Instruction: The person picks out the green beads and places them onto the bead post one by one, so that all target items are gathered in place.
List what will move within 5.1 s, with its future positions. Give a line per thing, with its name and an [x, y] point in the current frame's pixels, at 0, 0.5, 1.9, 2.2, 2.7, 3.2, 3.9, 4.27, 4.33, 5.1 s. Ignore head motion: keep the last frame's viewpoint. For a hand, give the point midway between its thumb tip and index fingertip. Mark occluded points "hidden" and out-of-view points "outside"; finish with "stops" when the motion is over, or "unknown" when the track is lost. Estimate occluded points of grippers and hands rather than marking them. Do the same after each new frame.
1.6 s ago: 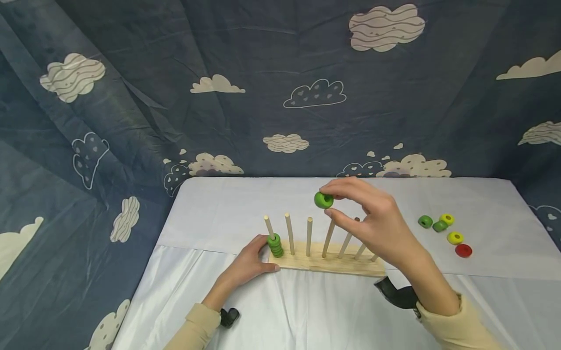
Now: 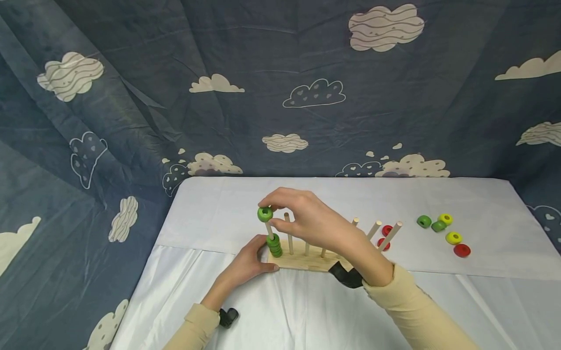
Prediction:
green wooden bead: [265, 214] [265, 219] [271, 236] stops
right hand: [274, 217] [274, 222] [301, 246] [321, 257] [350, 272] [384, 280] [428, 256] [438, 239] [439, 236] [428, 219]

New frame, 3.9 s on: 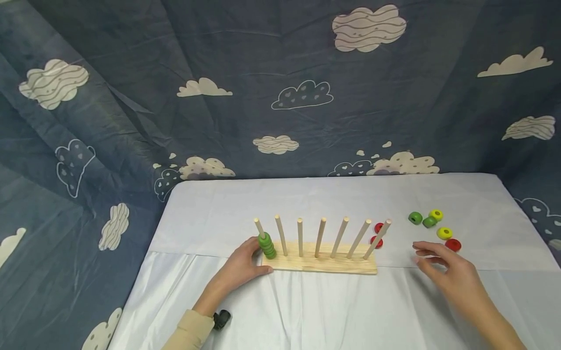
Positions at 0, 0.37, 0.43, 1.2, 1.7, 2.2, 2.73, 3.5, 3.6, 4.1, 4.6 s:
right hand: [418, 252] [428, 235] [429, 232] [419, 216] [416, 218] [416, 217] [414, 216] [413, 224] [413, 224] [415, 220] [415, 215]

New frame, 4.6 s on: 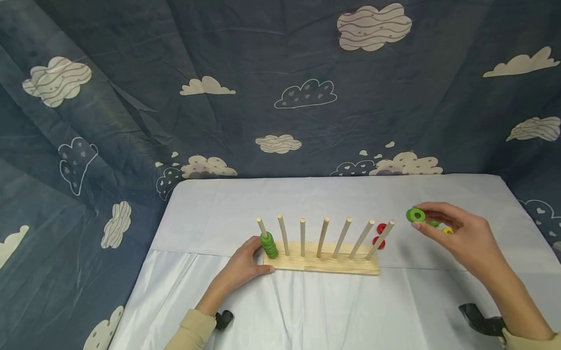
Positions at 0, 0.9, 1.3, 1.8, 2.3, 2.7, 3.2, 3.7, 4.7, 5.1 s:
green wooden bead: [415, 215] [400, 198] [385, 194] [363, 193] [336, 198] [314, 201] [289, 202] [268, 208] [260, 219] [265, 232]
right hand: [419, 216] [407, 203] [393, 200] [373, 201] [344, 206] [322, 207] [297, 207] [275, 211] [267, 221] [268, 219]

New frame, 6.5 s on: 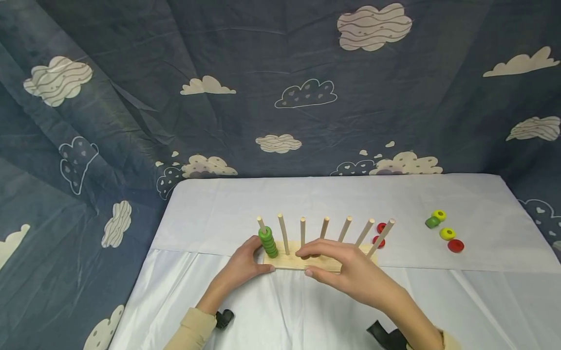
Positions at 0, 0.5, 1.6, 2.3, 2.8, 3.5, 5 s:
green wooden bead: [432, 222] [432, 222] [432, 222] [432, 222] [429, 222] [435, 216] [409, 205]
right hand: [309, 263] [342, 266] [428, 235] [439, 221] [437, 223] [441, 216] [415, 208]

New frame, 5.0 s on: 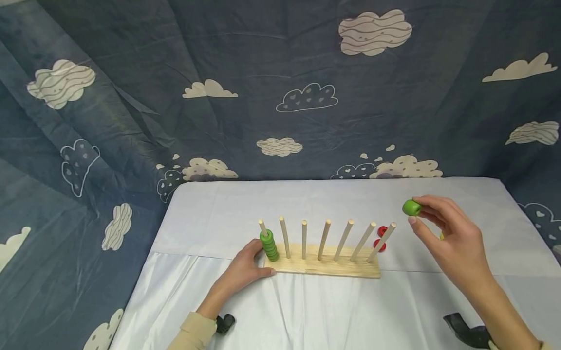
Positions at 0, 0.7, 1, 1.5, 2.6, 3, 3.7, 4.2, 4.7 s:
green wooden bead: [411, 208] [389, 196] [374, 195] [345, 194] [289, 199] [274, 205] [259, 215] [261, 221] [264, 230]
right hand: [416, 211] [395, 201] [382, 200] [352, 200] [298, 202] [282, 207] [269, 216] [269, 223] [271, 220]

